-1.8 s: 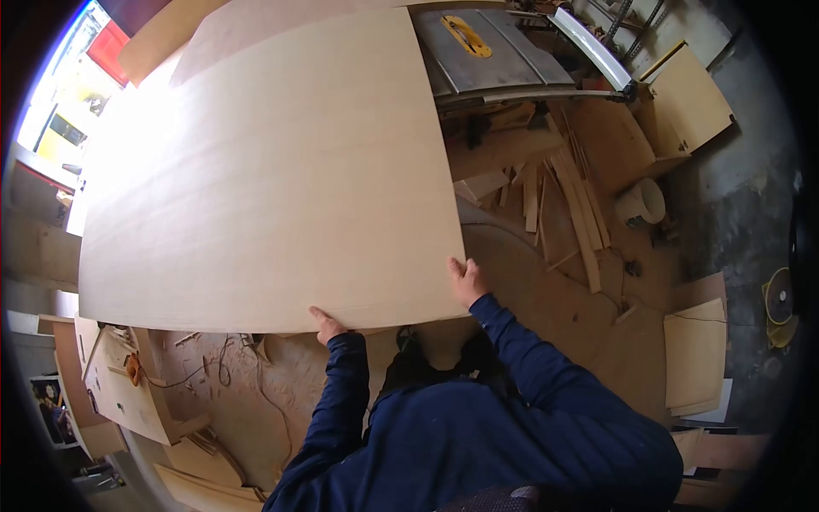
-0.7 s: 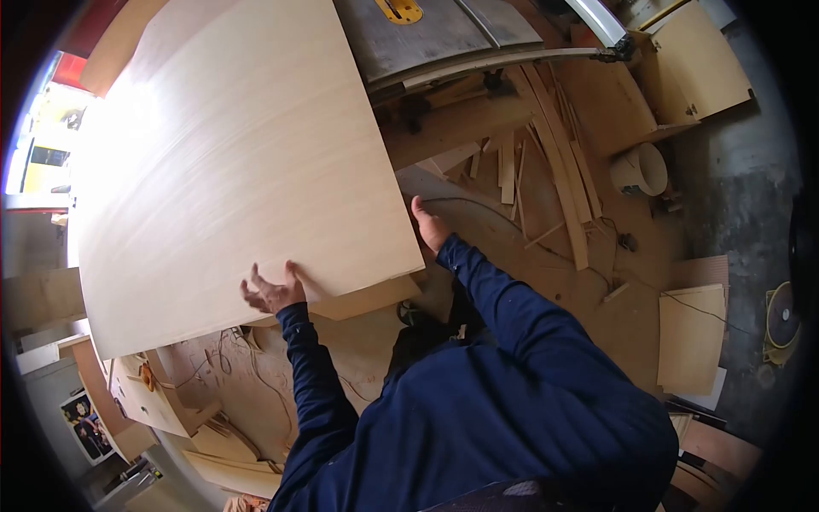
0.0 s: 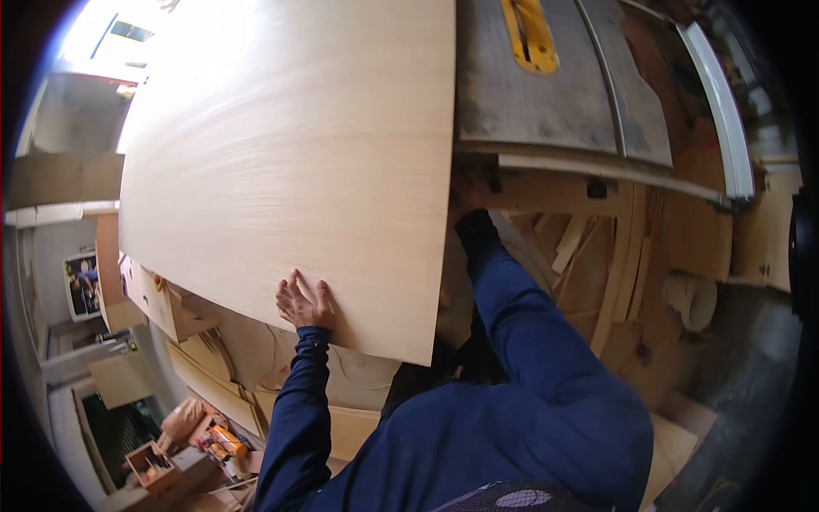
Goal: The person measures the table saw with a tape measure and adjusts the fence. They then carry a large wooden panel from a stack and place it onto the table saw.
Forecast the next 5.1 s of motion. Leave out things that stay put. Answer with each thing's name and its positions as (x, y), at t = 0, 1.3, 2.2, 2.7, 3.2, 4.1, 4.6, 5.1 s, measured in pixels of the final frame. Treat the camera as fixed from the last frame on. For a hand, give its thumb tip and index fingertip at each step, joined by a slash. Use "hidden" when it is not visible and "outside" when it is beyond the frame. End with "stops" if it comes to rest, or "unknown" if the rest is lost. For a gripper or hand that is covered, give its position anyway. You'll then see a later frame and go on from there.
large light plywood panel: (294, 154) (253, 180) (217, 246) (237, 316) (305, 425) (402, 448) (393, 464) (443, 487)
left hand: (322, 284)/(293, 272) (306, 290)/(278, 286) (220, 307)/(232, 298) (220, 347)/(230, 333) (260, 420)/(265, 406) (263, 404)/(271, 394) (280, 427)/(289, 417) (364, 487)/(378, 476)
right hand: (454, 174)/(444, 173) (450, 286)/(433, 278) (388, 372)/(416, 360) (368, 460)/(390, 454) outside/(419, 509) (458, 507)/(463, 499) outside outside/(504, 509)

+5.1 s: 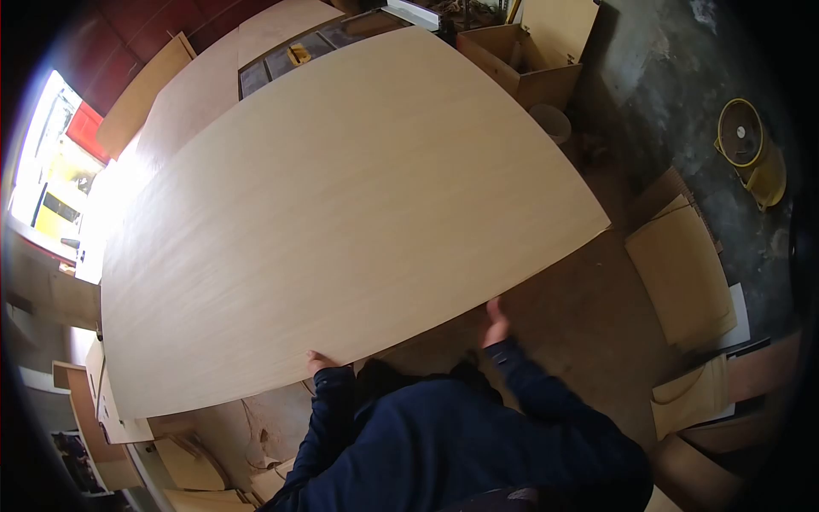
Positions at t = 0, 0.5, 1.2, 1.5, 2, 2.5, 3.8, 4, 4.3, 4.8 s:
large light plywood panel: (333, 211) (329, 210) (331, 209) (329, 206) (316, 211) (323, 207) (282, 237) (284, 241) (299, 227) (284, 237)
left hand: (306, 349)/(319, 335) (230, 396)/(237, 377) (243, 396)/(252, 385) (249, 392)/(256, 382) (254, 382)/(261, 370) (254, 386)/(260, 372) (192, 410)/(202, 399) (200, 410)/(211, 399) (195, 402)/(207, 391) (198, 401)/(207, 392)
right hand: (494, 300)/(490, 288) (460, 293)/(446, 293) (483, 288)/(478, 285) (487, 275)/(479, 271) (489, 261)/(480, 257) (493, 270)/(486, 265) (412, 316)/(410, 307) (420, 317)/(421, 310) (418, 315)/(425, 310) (412, 315)/(419, 310)

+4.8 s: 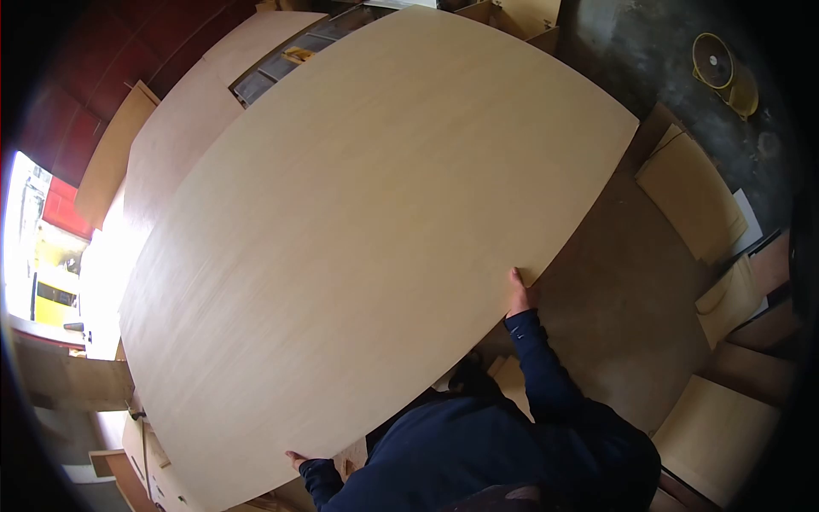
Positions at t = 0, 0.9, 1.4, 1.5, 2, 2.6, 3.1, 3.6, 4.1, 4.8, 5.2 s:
large light plywood panel: (352, 230) (349, 221) (345, 215) (343, 214) (339, 205) (334, 200) (325, 187) (314, 171) (300, 156) (287, 153) (279, 152)
left hand: (283, 451)/(289, 438) (279, 446)/(287, 436) (278, 447)/(285, 440) (277, 445)/(286, 437) (271, 438)/(279, 427) (267, 427)/(278, 416) (256, 417)/(265, 404) (241, 392)/(253, 381) (227, 364)/(238, 353) (220, 338)/(230, 330) (235, 303)/(248, 334)
right hand: (516, 268)/(516, 264) (510, 259)/(516, 255) (506, 249)/(515, 243) (505, 250)/(513, 244) (497, 241)/(505, 236) (490, 236)/(500, 231) (478, 225)/(483, 222) (454, 198)/(459, 197) (429, 175)/(425, 175) (415, 161)/(408, 161) (406, 160)/(432, 161)

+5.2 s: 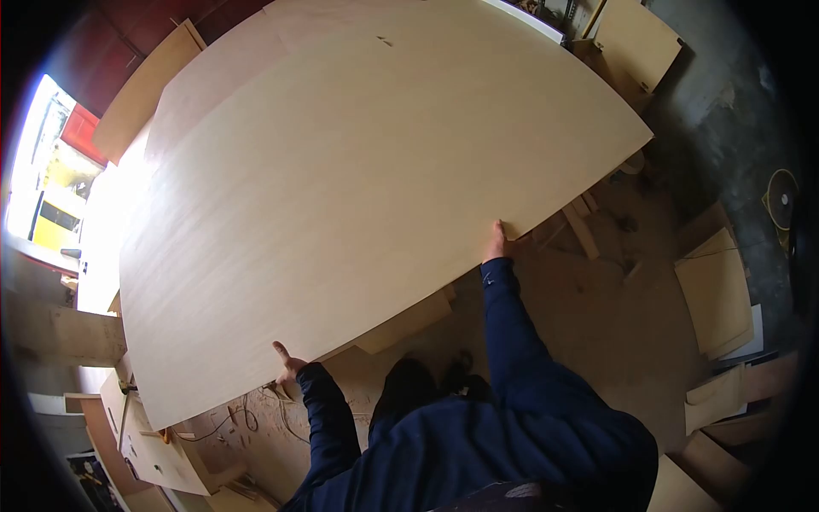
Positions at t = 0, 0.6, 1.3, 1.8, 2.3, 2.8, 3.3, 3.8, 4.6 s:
large light plywood panel: (352, 173) (370, 156) (372, 142) (376, 130) (389, 131) (460, 82) (449, 83) (440, 89) (458, 96)
left hand: (271, 343)/(279, 370) (265, 363)/(282, 362) (266, 361)/(278, 341) (260, 293)/(264, 295) (331, 270)/(291, 272) (415, 229)/(377, 198) (416, 230)/(390, 188) (417, 222)/(388, 183) (413, 219)/(388, 184)
right hand: (496, 225)/(520, 229) (496, 224)/(523, 231) (488, 204)/(519, 207) (484, 186)/(519, 193) (481, 183)/(510, 191) (567, 132)/(567, 111) (573, 131)/(566, 106) (567, 130)/(561, 103) (566, 128)/(563, 103)

